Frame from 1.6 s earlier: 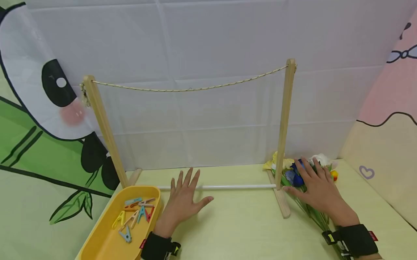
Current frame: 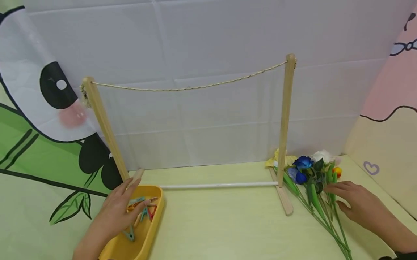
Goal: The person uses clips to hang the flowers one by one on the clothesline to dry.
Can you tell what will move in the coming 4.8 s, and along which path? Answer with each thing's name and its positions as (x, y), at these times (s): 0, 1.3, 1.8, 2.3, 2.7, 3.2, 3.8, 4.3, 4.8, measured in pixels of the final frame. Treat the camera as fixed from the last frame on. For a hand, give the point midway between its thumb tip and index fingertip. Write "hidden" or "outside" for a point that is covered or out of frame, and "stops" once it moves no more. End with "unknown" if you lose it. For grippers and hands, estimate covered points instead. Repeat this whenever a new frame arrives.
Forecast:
pink flower: (337, 161) (337, 161) (336, 165) (335, 166) (342, 167) (324, 175) (324, 182) (311, 184) (306, 178)
beige clothespin: (150, 201) (150, 201) (153, 202) hidden hidden hidden (155, 195) (154, 192) (157, 191)
left hand: (141, 190) (145, 207) (151, 206) (152, 208) (150, 207) (154, 200) (152, 195) (152, 192) (155, 192)
right hand: (323, 198) (322, 210) (310, 195) (307, 189) (311, 172) (317, 145) (321, 140) (324, 144) (348, 138)

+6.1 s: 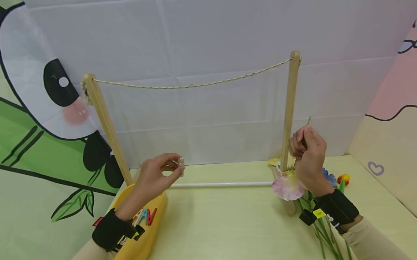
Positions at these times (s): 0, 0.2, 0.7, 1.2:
pink flower: (289, 184) (281, 181) (270, 173) (255, 168)
beige clothespin: (181, 166) (193, 156) (209, 134) (214, 116)
left hand: (178, 164) (189, 153) (205, 132) (209, 114)
right hand: (297, 135) (284, 133) (263, 125) (244, 120)

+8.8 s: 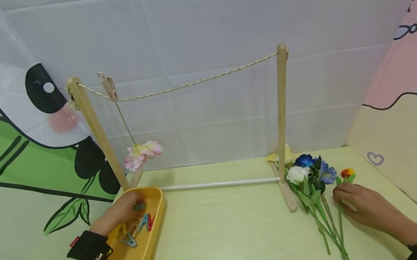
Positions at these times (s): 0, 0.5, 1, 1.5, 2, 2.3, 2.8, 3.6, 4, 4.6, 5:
red and yellow tulip: (341, 196) (332, 191) (325, 187) (322, 183) (319, 178) hidden (303, 181) (278, 152) (273, 141) (264, 126) (265, 120)
light blue clothespin: (139, 207) (138, 209) (138, 207) (139, 206) (140, 201) (142, 192) (158, 180) (205, 144) (222, 117) (240, 60) (253, 49)
left hand: (138, 209) (136, 209) (137, 208) (140, 206) (138, 201) (140, 190) (154, 173) (199, 143) (214, 114) (232, 55) (246, 40)
right hand: (328, 203) (320, 193) (313, 188) (302, 188) (295, 181) (288, 176) (268, 160) (255, 128) (252, 117) (247, 100) (248, 93)

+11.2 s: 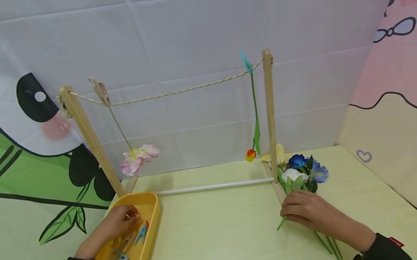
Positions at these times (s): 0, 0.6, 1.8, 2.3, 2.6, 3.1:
white rose: (295, 181) (295, 180) (247, 173) (241, 159) (239, 150) (237, 139)
orange clothespin: (135, 217) (136, 199) (204, 138) (214, 103) (217, 83) (226, 69)
left hand: (135, 215) (137, 197) (198, 136) (208, 97) (212, 76) (219, 60)
right hand: (275, 217) (269, 194) (234, 142) (228, 123) (225, 115) (225, 102)

